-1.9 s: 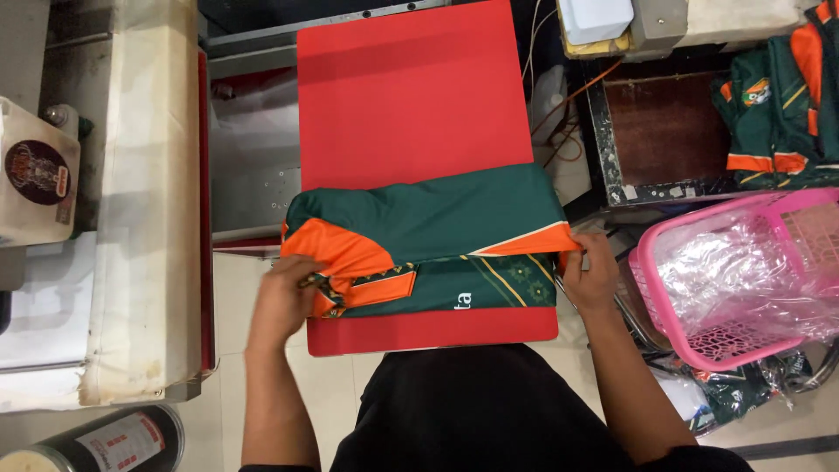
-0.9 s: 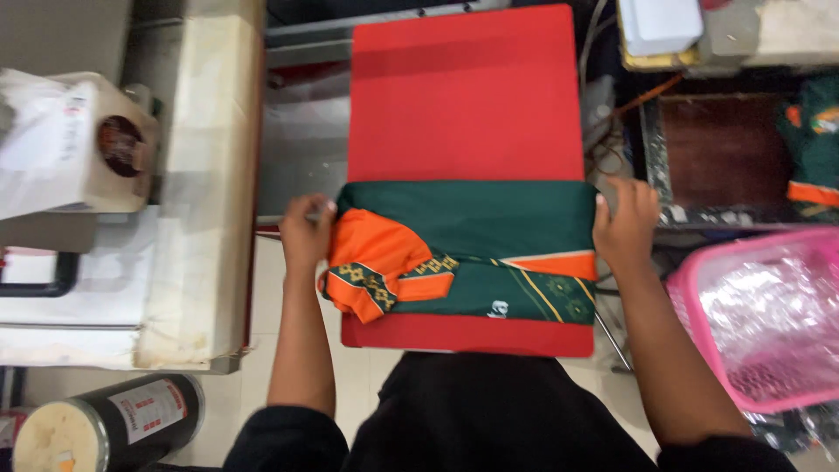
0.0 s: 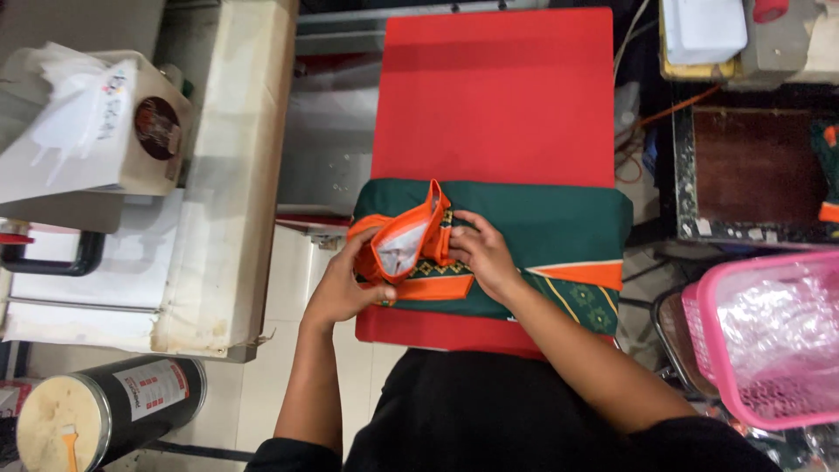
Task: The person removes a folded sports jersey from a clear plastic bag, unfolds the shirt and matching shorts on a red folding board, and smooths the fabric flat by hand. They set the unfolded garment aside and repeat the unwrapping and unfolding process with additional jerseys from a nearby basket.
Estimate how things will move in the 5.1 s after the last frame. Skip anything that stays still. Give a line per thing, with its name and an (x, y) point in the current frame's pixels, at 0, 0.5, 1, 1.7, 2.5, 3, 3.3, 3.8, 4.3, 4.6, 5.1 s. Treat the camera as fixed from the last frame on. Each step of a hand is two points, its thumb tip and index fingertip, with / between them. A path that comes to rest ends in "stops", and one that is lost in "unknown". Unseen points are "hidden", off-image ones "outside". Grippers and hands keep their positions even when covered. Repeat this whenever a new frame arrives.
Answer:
green and orange jersey: (485, 252) (480, 254) (482, 255) (486, 261) (477, 255) (511, 258) (482, 248) (477, 249) (477, 247) (476, 243) (482, 253)
left hand: (395, 285)/(374, 224) (354, 237)/(333, 207) (349, 280)/(367, 235) (385, 275)/(421, 253) (583, 295)/(581, 225) (587, 290)/(582, 231) (511, 241)/(513, 233) (518, 264)/(485, 217) (587, 332)/(597, 276) (585, 315)/(613, 277) (480, 289)/(504, 262)
right hand: (458, 228)/(453, 213) (442, 253)/(456, 218) (451, 283)/(453, 275) (618, 308)/(627, 291) (578, 230)/(553, 231) (686, 256)/(675, 239) (517, 284)/(514, 255) (571, 217)/(581, 183) (590, 204)/(576, 185) (693, 198)/(647, 177) (645, 177)/(578, 162)

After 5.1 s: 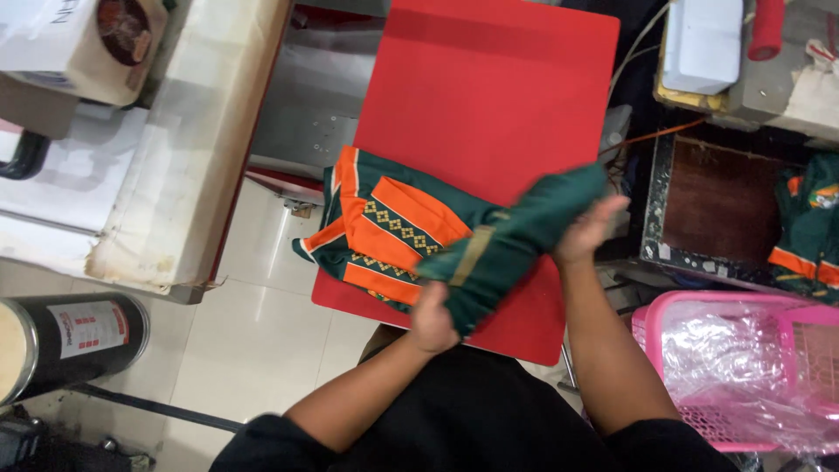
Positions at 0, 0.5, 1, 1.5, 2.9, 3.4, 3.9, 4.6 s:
green and orange jersey: (452, 243) (401, 235) (424, 214) (480, 219) (473, 220) (484, 241) (481, 230) (481, 228)
left hand: (445, 277)/(473, 256) (339, 252)/(321, 242) (365, 222)/(353, 210) (412, 301)/(426, 305) (449, 262)/(413, 213) (442, 263)/(436, 242) (488, 280)/(468, 238) (723, 420)/(748, 391)
right hand: (620, 196)/(560, 170) (354, 157)/(373, 147) (454, 165)/(471, 127) (555, 301)/(555, 257) (496, 236)/(542, 196) (525, 274)/(543, 254) (682, 375)/(701, 363) (823, 437)/outside

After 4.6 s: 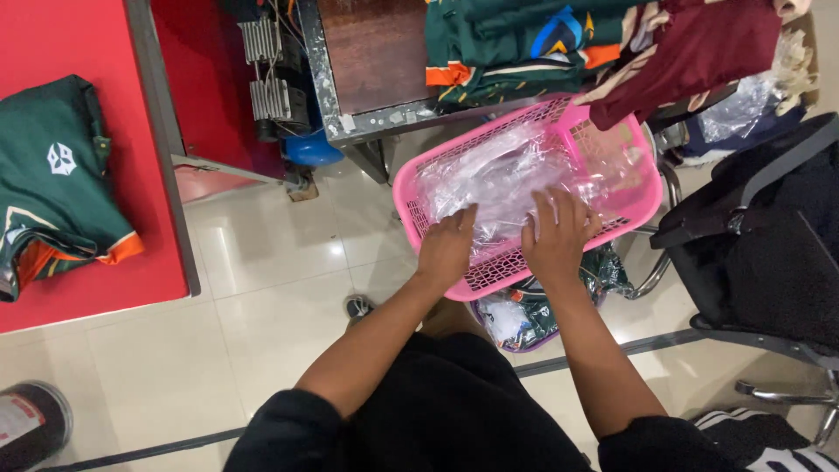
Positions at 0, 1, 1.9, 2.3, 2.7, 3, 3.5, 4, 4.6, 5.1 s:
green and orange jersey: (55, 184) (55, 184) (55, 184) (55, 184) (40, 172) (56, 170) (93, 198) (17, 200) (102, 229) (134, 242)
clear plastic bag: (524, 190) (243, 212) outside outside outside outside outside outside outside outside
left hand: (463, 245)/(471, 208) (160, 227)/(171, 213) outside outside (96, 269)/(1, 220) (65, 238)/(21, 220) (107, 284)/(94, 283) (54, 313)/(66, 279) (11, 209)/(7, 194) (76, 228)/(53, 185)
right hand: (532, 220)/(539, 199) (428, 199)/(463, 143) outside outside (48, 185)/outside (101, 239)/(112, 178) (162, 229)/(176, 193) (118, 281)/(49, 231) (162, 296)/(113, 251) (209, 297)/(155, 260)

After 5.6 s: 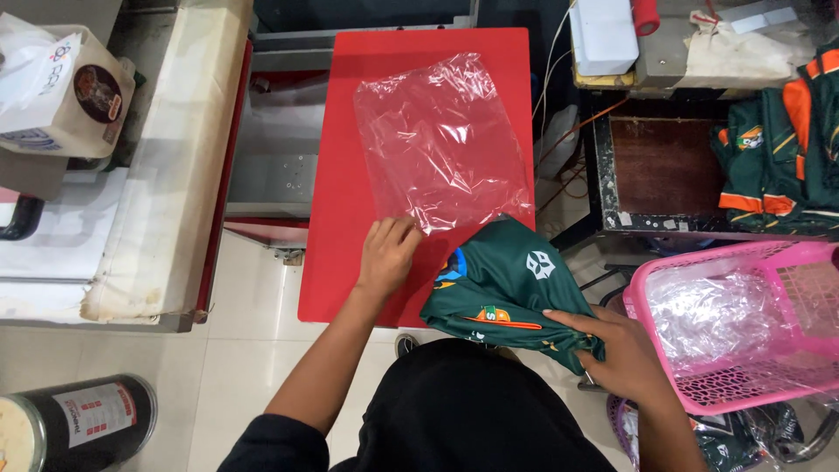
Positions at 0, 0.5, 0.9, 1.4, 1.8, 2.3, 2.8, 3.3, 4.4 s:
green and orange jersey: (505, 291) (479, 280) (500, 254) (468, 242) (413, 179) (398, 156) (402, 155) (406, 156) (441, 154)
clear plastic bag: (443, 147) (443, 148) (424, 173) (421, 179) (417, 168) (410, 170) (414, 173) (421, 182) (451, 177)
left hand: (411, 239)/(417, 232) (412, 238)/(439, 207) (452, 274)/(478, 244) (439, 272)/(456, 239) (444, 266)/(461, 225) (440, 271)/(454, 231) (442, 289)/(462, 251) (388, 214)/(386, 217) (400, 269)/(380, 256)
right hand: (579, 357)/(547, 310) (561, 337)/(532, 298) (534, 316)/(524, 273) (499, 299)/(487, 254) (444, 227)/(438, 187) (397, 234)/(379, 210) (409, 203)/(398, 163) (417, 209)/(404, 164) (554, 249)/(561, 247)

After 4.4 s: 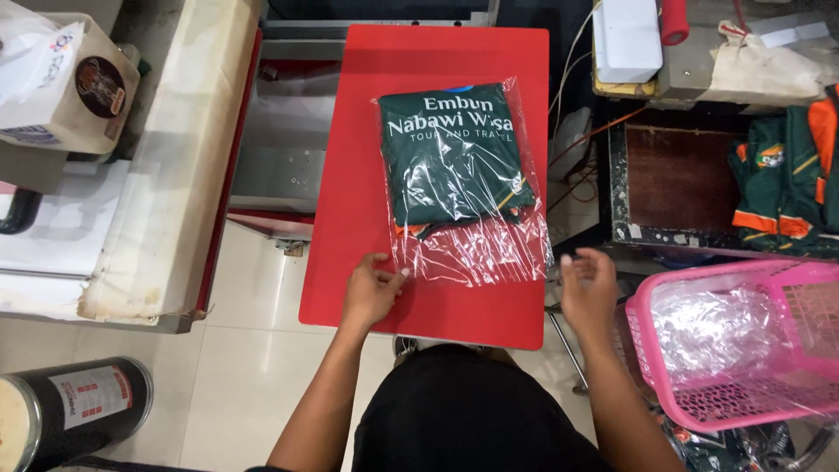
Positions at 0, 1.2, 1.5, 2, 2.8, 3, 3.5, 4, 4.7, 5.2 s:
green and orange jersey: (452, 157) (455, 155) (456, 175) (460, 206) (457, 210) (455, 209) (457, 211) (454, 211) (458, 206) (457, 202)
clear plastic bag: (461, 181) (461, 177) (461, 199) (463, 229) (457, 210) (455, 209) (457, 211) (454, 212) (458, 206) (459, 202)
left hand: (404, 273)/(384, 258) (393, 253)/(389, 262) (383, 280)/(379, 289) (377, 324)/(386, 307) (387, 246)/(386, 257) (401, 233)/(392, 217) (461, 228)/(455, 188) (460, 233)/(453, 194) (460, 214)/(452, 176) (397, 246)/(385, 235)
right hand: (563, 261)/(570, 258) (552, 264)/(551, 271) (556, 297)/(559, 307) (570, 319)/(568, 323) (537, 258)/(534, 244) (521, 237)/(528, 214) (476, 223)/(491, 184) (472, 228)/(488, 189) (473, 211)/(488, 173) (477, 270)/(488, 235)

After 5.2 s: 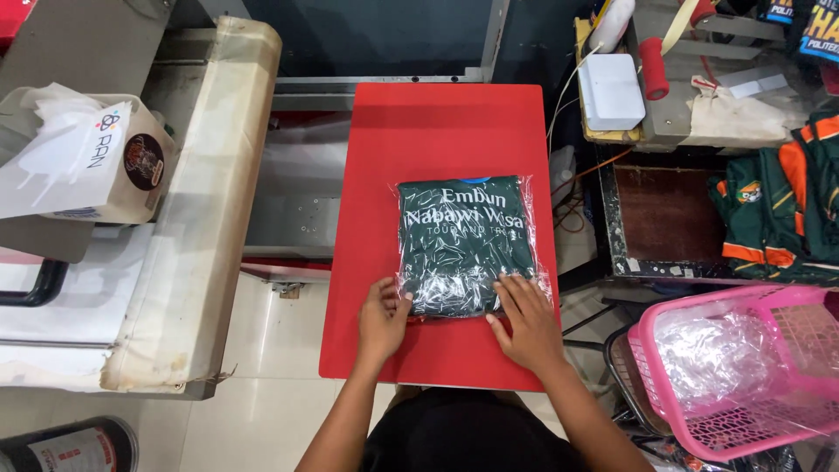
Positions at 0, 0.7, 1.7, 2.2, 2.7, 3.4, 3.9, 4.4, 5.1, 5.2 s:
green and orange jersey: (465, 246) (483, 268) outside outside outside outside hidden hidden hidden hidden
clear plastic bag: (468, 246) (483, 270) outside outside outside outside hidden hidden hidden hidden
green and orange jersey: hidden hidden outside outside outside outside (768, 206) (458, 263) (480, 270) (475, 272)
left hand: (408, 291)/(395, 280) (443, 293)/(444, 279) (550, 323)/(542, 311) (535, 326)/(528, 316) (528, 319)/(522, 314) (556, 313)/(552, 304) (557, 325)/(555, 293) (390, 295)/(378, 280) (446, 286)/(436, 262) (439, 285)/(431, 263)
right hand: (489, 312)/(498, 278) (519, 333)/(539, 288) outside outside outside outside (819, 170)/(831, 140) (531, 309)/(496, 284) (521, 259)/(511, 260) (518, 256)/(506, 255)

